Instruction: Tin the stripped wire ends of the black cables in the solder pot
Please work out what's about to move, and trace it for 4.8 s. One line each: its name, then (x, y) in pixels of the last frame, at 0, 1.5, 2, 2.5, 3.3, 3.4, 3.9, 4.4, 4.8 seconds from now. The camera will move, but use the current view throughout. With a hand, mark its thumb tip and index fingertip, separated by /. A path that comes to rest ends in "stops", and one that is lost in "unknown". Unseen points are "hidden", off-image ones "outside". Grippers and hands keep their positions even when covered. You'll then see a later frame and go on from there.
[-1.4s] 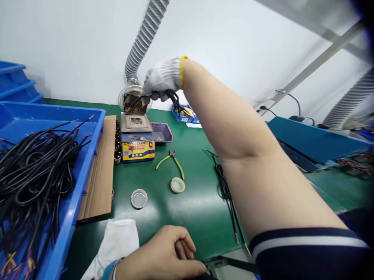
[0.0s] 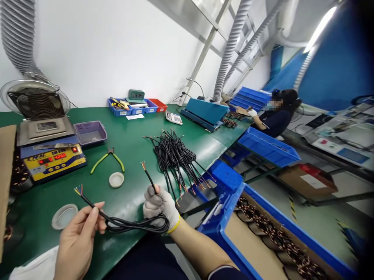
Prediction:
black cable with stripped ends: hidden hidden (170, 172) (160, 175) (111, 222) (110, 224) (127, 204) (101, 180) (91, 184)
right hand: (155, 185)/(153, 192) (142, 156)/(143, 144) (159, 163)/(158, 155) (145, 163)/(142, 155) (115, 230)/(99, 222) (111, 235)/(95, 227) (110, 205)/(101, 201) (88, 191)/(91, 192) (81, 197)/(87, 197)

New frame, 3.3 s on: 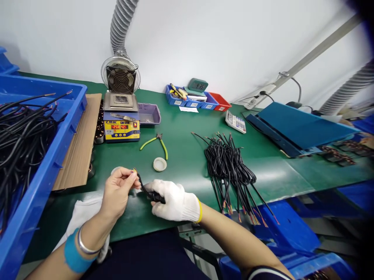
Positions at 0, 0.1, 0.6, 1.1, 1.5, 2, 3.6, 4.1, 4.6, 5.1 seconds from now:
black cable with stripped ends: (157, 198) (155, 198) (172, 189) (154, 157) (144, 157) (141, 114) (168, 157) (164, 196) (172, 196) (176, 196)
left hand: (139, 174)/(134, 175) (138, 173)/(133, 176) (141, 175)/(136, 175) (162, 226)/(158, 216) (160, 226)/(157, 219) (160, 230)/(157, 220) (125, 176)/(132, 164) (141, 177)/(147, 175) (132, 173)/(134, 171) (142, 176)/(143, 173)
right hand: (156, 205)/(144, 191) (153, 207)/(141, 193) (157, 183)/(149, 175) (142, 161)/(142, 163) (135, 164)/(137, 165) (135, 118)/(137, 119) (206, 120)/(200, 122) (200, 189)/(224, 177) (151, 201)/(148, 195) (147, 207)/(144, 202)

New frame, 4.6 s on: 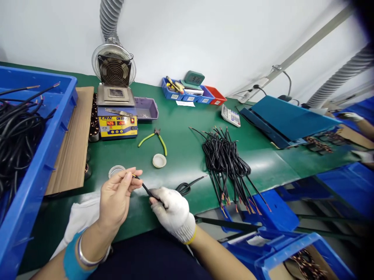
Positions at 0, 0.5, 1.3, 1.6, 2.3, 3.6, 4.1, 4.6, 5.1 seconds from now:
black cable with stripped ends: (175, 194) (179, 193) (185, 190) (194, 193) (202, 196) (188, 201) (187, 185) (166, 160) (165, 150)
left hand: (134, 173)/(135, 170) (144, 175)/(145, 172) (144, 176)/(144, 174) (134, 174)/(138, 176) (156, 194)/(149, 208) (153, 189)/(149, 194) (167, 227)/(152, 219) (166, 250)/(157, 233) (165, 245)/(158, 232)
right hand: (153, 200)/(150, 194) (149, 206)/(146, 200) (156, 211)/(155, 206) (176, 214)/(171, 210) (184, 219)/(178, 215) (171, 206)/(167, 203) (170, 186)/(166, 184) (138, 174)/(144, 174) (135, 170)/(141, 168)

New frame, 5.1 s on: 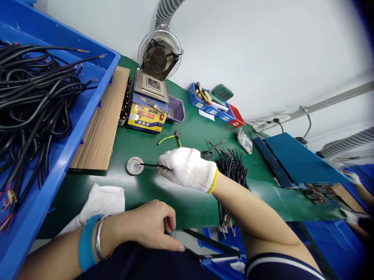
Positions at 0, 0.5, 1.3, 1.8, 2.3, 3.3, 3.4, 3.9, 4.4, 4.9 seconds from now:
black cable with stripped ends: (200, 157) (235, 61) (196, 17) outside hidden hidden hidden hidden hidden hidden
black cable with stripped ends: hidden hidden hidden hidden hidden (195, 206) (193, 210) (185, 205) (181, 207) (181, 206)
left hand: (185, 254)/(174, 236) (182, 242)/(172, 226) (184, 237)/(172, 221) unknown
right hand: (162, 168)/(166, 167) (184, 64)/(185, 56) outside/(182, 19) unknown

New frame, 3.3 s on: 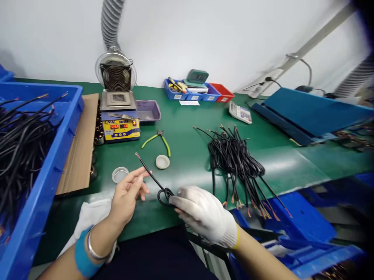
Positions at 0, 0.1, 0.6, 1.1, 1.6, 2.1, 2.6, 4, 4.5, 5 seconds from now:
black cable with stripped ends: (171, 198) (166, 201) (161, 199) (157, 202) (156, 201) (164, 170) (142, 167) hidden (186, 94) (175, 196)
left hand: (144, 176)/(145, 168) (140, 174)/(141, 168) (137, 174)/(134, 173) (134, 175)/(132, 179) (134, 174)/(132, 176) (168, 244)/(162, 231) (162, 234)/(157, 224) (160, 220)/(155, 213) (140, 196)/(148, 173) (116, 176)/(125, 168)
right hand: (181, 209)/(169, 201) (180, 212)/(166, 205) (149, 199)/(143, 190) (148, 202)/(145, 201) (144, 199)/(143, 196) (154, 171)/(155, 174) (129, 171)/(138, 172) unknown

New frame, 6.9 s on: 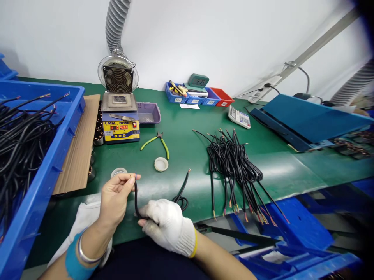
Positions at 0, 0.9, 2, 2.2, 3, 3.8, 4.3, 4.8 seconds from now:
black cable with stripped ends: (175, 205) (186, 190) (150, 175) (157, 147) (181, 147) (174, 157) (172, 154) (173, 154)
left hand: (135, 178)/(134, 179) (156, 203)/(152, 205) (157, 242)/(155, 232) (157, 242)/(155, 232) (155, 212)/(154, 207) (156, 238)/(155, 226) (157, 233)/(157, 222) (126, 190)/(120, 193)
right hand: (139, 223)/(141, 216) (168, 191)/(163, 188) (138, 171)/(143, 174) (140, 141)/(148, 144) (164, 146)/(166, 147) (159, 158)/(160, 158) (150, 145)/(158, 151) (153, 144)/(161, 152)

